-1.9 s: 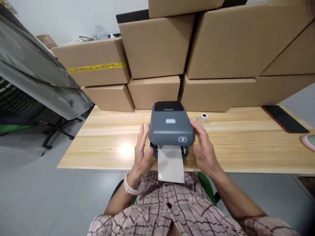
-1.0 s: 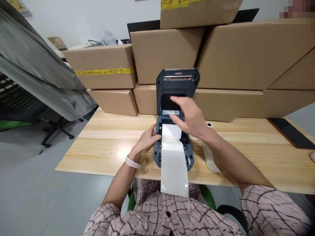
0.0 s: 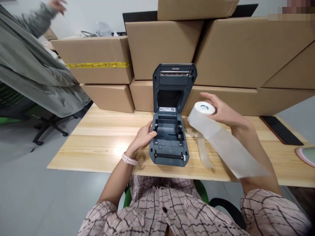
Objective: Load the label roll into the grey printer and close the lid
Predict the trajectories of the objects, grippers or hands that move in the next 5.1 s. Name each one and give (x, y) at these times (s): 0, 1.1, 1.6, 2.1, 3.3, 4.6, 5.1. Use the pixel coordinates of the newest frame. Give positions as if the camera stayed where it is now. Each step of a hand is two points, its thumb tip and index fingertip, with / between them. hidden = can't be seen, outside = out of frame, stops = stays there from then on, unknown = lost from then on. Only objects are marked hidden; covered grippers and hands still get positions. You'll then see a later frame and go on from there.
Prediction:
grey printer's hinged lid: (173, 87) (173, 87) (173, 87) (173, 87) (173, 87) (173, 87) (169, 135)
large white label roll: (202, 114) (191, 118) stops
small white paper roll with black core: hidden (214, 129) (166, 135) stops
left hand: (154, 134)/(158, 122) (155, 134)/(158, 122) (155, 134)/(158, 123) (155, 133)/(158, 121) (161, 131)/(157, 120) (157, 125)/(158, 122) (159, 140)/(147, 119)
right hand: (199, 117)/(199, 95) (210, 130)/(200, 125) (162, 137)/(158, 129) (174, 177)/(162, 151) (172, 169)/(161, 161) (204, 49)/(186, 56) (180, 153)/(171, 142)

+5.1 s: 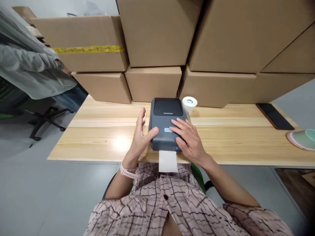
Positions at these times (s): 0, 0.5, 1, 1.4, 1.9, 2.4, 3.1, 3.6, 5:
grey printer's hinged lid: (167, 123) (168, 124) (168, 123) (168, 123) (173, 100) (170, 74) stops
small white paper roll with black core: (165, 124) (165, 124) (165, 124) (165, 124) (165, 124) (165, 124) (165, 124) (163, 125) (201, 114)
left hand: (157, 127)/(145, 108) (153, 135)/(148, 124) (167, 156)/(161, 167) (141, 145)/(146, 146) (148, 116)/(146, 110) (160, 121)/(152, 108) (156, 122)/(150, 107) (155, 122)/(150, 106) (155, 122)/(147, 105)
right hand: (178, 139)/(169, 129) (179, 138)/(169, 132) (179, 138)/(169, 132) (167, 143)/(166, 135) (194, 103)/(190, 68) (183, 75)/(176, 68) (165, 120)/(162, 122) (166, 127)/(157, 121) (188, 112)/(186, 99)

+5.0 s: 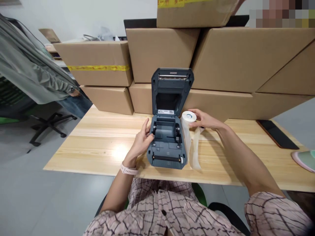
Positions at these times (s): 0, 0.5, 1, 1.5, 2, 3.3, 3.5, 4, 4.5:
grey printer's hinged lid: (170, 91) (170, 91) (170, 91) (170, 91) (170, 91) (171, 93) (171, 120) (168, 136) (168, 137)
large white label roll: (188, 120) (184, 117) (165, 131) stops
left hand: (154, 134)/(148, 117) (154, 134)/(148, 117) (154, 134)/(148, 117) (154, 134)/(149, 117) (154, 134)/(151, 118) (161, 160)/(144, 137) (149, 155)/(140, 134) (156, 149)/(146, 131) (147, 159)/(146, 158)
right hand: (188, 125)/(186, 112) (184, 128)/(178, 111) (161, 139)/(158, 126) (166, 169)/(159, 155) (158, 172)/(156, 155) (196, 72)/(186, 66) (197, 134)/(183, 115) (181, 159)/(171, 152) (183, 161)/(172, 152)

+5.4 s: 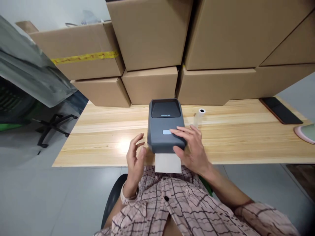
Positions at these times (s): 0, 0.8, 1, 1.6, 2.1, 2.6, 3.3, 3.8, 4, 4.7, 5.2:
grey printer's hinged lid: (166, 125) (168, 90) (165, 78) (165, 74) stops
large white label roll: (164, 119) (164, 119) (164, 119) (164, 118) (185, 107) (186, 102) (186, 105) stops
small white paper roll with black core: (201, 113) (201, 113) (201, 113) (201, 113) hidden hidden (204, 113) (163, 122) stops
left hand: (144, 146)/(142, 137) (141, 111)/(143, 102) (148, 111)/(144, 104) (155, 123)/(151, 114) (152, 125)/(153, 114) (151, 125)/(153, 113) (151, 125)/(153, 113) (152, 124)/(152, 114) (152, 124)/(153, 113) (155, 123)/(153, 113) (158, 122)/(153, 112)
right hand: (173, 146)/(174, 135) (179, 109)/(195, 74) (176, 71)/(192, 39) (161, 125)/(151, 107) (186, 118)/(170, 85) (184, 107)/(184, 85) (202, 119)/(194, 113) (160, 125)/(152, 113) (161, 127)/(155, 123) (176, 151)/(160, 148) (172, 155)/(161, 150)

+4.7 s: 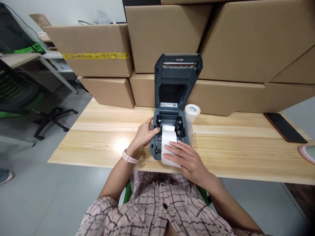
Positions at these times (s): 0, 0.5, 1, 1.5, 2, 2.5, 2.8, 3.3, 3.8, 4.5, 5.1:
grey printer's hinged lid: (176, 80) (176, 80) (176, 80) (176, 80) (171, 131) (171, 132) (172, 132) (172, 132) (175, 122) (175, 81) (175, 81)
left hand: (159, 128)/(157, 117) (162, 127)/(158, 116) (163, 127)/(158, 117) (155, 119)/(159, 119) (156, 131)/(148, 114) (158, 143)/(151, 127) (160, 162)/(159, 179) (164, 165)/(158, 178) (140, 134)/(143, 142) (164, 129)/(158, 114) (158, 132)/(157, 112)
right hand: (178, 159)/(163, 155) (174, 163)/(163, 157) (173, 166)/(163, 158) (208, 54)/(204, 38) (184, 149)/(174, 136) (182, 149)/(173, 139) (183, 149)/(173, 140) (176, 149)/(173, 142) (190, 156)/(190, 128) (172, 116)/(167, 117) (169, 126)/(163, 128)

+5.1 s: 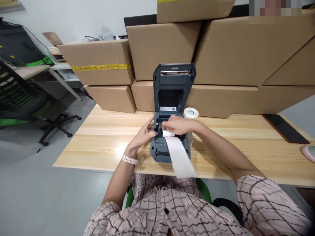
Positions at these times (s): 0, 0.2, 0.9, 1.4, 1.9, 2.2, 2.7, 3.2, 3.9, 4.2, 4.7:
large white label roll: (191, 115) (191, 115) (191, 115) (191, 115) (191, 115) (191, 115) (167, 124) (167, 128) stops
small white paper roll with black core: (168, 134) (169, 135) (176, 135) (216, 127) (207, 126) stops
right hand: (169, 129)/(163, 131) (167, 130)/(161, 133) (183, 141)/(168, 133) (215, 131)/(210, 119) (197, 122)/(193, 106) (191, 120)/(190, 108) (169, 133)/(165, 119) (162, 136)/(162, 124) (167, 161)/(163, 145) (164, 165)/(161, 144) (161, 168)/(160, 149)

